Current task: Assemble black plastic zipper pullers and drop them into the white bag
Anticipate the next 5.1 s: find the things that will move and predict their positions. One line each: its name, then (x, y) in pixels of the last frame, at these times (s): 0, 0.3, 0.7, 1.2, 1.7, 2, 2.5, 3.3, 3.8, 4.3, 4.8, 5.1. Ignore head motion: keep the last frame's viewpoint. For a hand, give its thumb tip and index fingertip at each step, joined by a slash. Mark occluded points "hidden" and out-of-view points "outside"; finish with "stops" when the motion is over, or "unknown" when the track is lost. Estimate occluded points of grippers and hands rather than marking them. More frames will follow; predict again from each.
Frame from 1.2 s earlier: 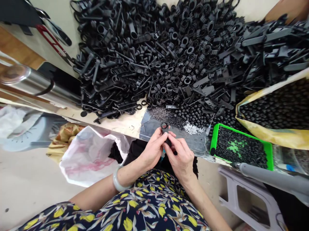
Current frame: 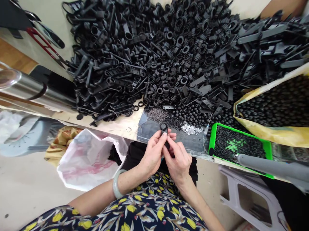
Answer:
black plastic zipper puller: (165, 133) (164, 133) (159, 137) (159, 139) (155, 141) (156, 134) (171, 135) (170, 135) (169, 135) (172, 135) hidden hidden
left hand: (169, 133)/(171, 131) (169, 133)/(170, 132) (164, 134)/(167, 136) (162, 141)/(166, 136) (153, 145)/(159, 137) (155, 135)/(158, 129) (168, 136)/(174, 132) (171, 136)/(172, 134) (170, 136)/(172, 134) (170, 136)/(172, 134) (175, 140)/(176, 132) (175, 137)/(177, 135)
right hand: (165, 145)/(166, 136) (164, 146)/(165, 138) (177, 142)/(178, 133) (156, 148)/(155, 149) (161, 149)/(155, 144) (164, 139)/(164, 135) (201, 124)/(201, 124) (174, 137)/(172, 134) (172, 135)/(171, 135) (171, 137)/(173, 134) (203, 134)/(203, 134) (199, 134)/(200, 135)

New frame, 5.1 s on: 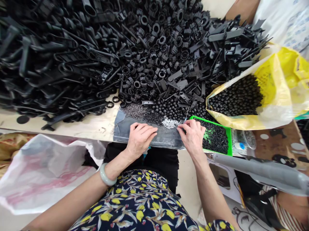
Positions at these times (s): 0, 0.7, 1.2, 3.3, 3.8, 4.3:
gray electric screwdriver: (260, 170) (260, 170) (260, 170) hidden hidden (224, 150)
left hand: (155, 132)/(157, 131) (155, 132)/(155, 130) (156, 133)/(156, 130) (156, 135)/(155, 132) (72, 160)/(71, 150) (97, 112)/(97, 108)
right hand: (178, 127)/(179, 128) (156, 132)/(157, 134) (185, 154)/(185, 158) unknown

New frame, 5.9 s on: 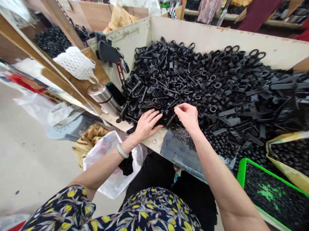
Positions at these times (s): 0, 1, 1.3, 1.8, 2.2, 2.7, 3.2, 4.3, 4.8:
black plastic zipper puller: hidden (186, 156) (186, 158) (193, 167) (200, 177) (189, 167) (179, 163) (181, 141) (180, 147)
left hand: (161, 126)/(162, 114) (192, 163)/(191, 159) (192, 166)/(190, 161) (201, 176)/(190, 166) (209, 189)/(199, 183) (197, 173)/(191, 170) (190, 166)/(186, 167) (179, 143)/(180, 140) (192, 151)/(188, 152)

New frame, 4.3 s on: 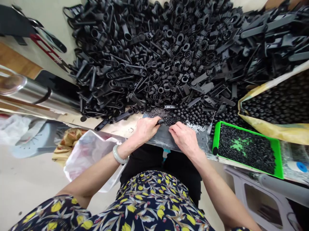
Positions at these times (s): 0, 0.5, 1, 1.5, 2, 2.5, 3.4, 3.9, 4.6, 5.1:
black plastic zipper puller: (160, 122) (154, 129) (156, 132) (158, 133) (157, 131) (159, 132) (165, 137) (162, 143) stops
left hand: (158, 124)/(159, 121) (166, 130)/(164, 132) (170, 134)/(165, 136) (171, 136)/(166, 138) (171, 134)/(166, 136) (174, 135)/(170, 137) (176, 140)/(174, 141) (165, 137)/(170, 138) (165, 138)/(167, 145) (166, 139)/(169, 144)
right hand: (170, 129)/(170, 130) (169, 130)/(168, 130) (170, 136)/(169, 135) (171, 138)/(168, 138) (171, 139)/(168, 134) (174, 138)/(170, 135) (179, 141)/(177, 139) (172, 146)/(169, 143) (169, 143)/(166, 140) (169, 144)/(165, 139)

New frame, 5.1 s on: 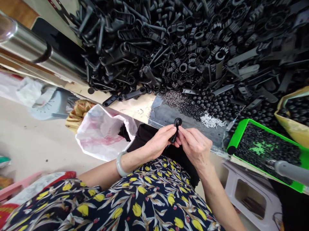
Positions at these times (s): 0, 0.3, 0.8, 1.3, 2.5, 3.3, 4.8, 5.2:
left hand: (182, 128)/(182, 134) (181, 128)/(183, 133) (181, 127)/(183, 133) (180, 127)/(182, 133) (177, 125)/(178, 135) (178, 125)/(180, 131) (177, 126)/(175, 133) (178, 125)/(177, 131)
right hand: (182, 134)/(178, 128) (182, 134)/(178, 129) (183, 134)/(179, 129) (182, 131)/(179, 129) (180, 127)/(180, 132) (181, 135)/(176, 128) (180, 131)/(177, 132) (179, 125)/(178, 126)

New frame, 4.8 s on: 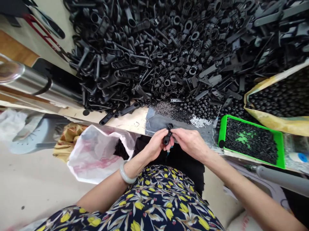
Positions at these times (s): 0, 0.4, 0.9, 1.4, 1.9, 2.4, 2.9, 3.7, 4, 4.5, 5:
black plastic zipper puller: (168, 135) (168, 135) (168, 135) (167, 135) (167, 135) (174, 130) (176, 120) (174, 124) (178, 130) (180, 131) (177, 133)
flat black plastic cover piece: hidden hidden hidden hidden hidden hidden (208, 91) (203, 108) (181, 135) (182, 136) hidden
left hand: (171, 131)/(171, 138) (172, 130)/(172, 136) (171, 130)/(175, 133) (171, 130)/(172, 137) (171, 130)/(172, 137) (178, 130)/(177, 134) (180, 117)/(182, 118) (177, 130)/(181, 120) (184, 133)/(185, 122) (185, 133)/(188, 130) (181, 133)/(183, 136)
right hand: (175, 135)/(173, 137) (174, 130)/(172, 131) (181, 128)/(179, 128) (174, 129)/(173, 131) (172, 132)/(173, 137) (223, 107)/(221, 107) (206, 92)/(208, 88) (204, 112)/(204, 111) (184, 139)/(183, 136) (184, 139)/(183, 136) (186, 137)/(185, 134)

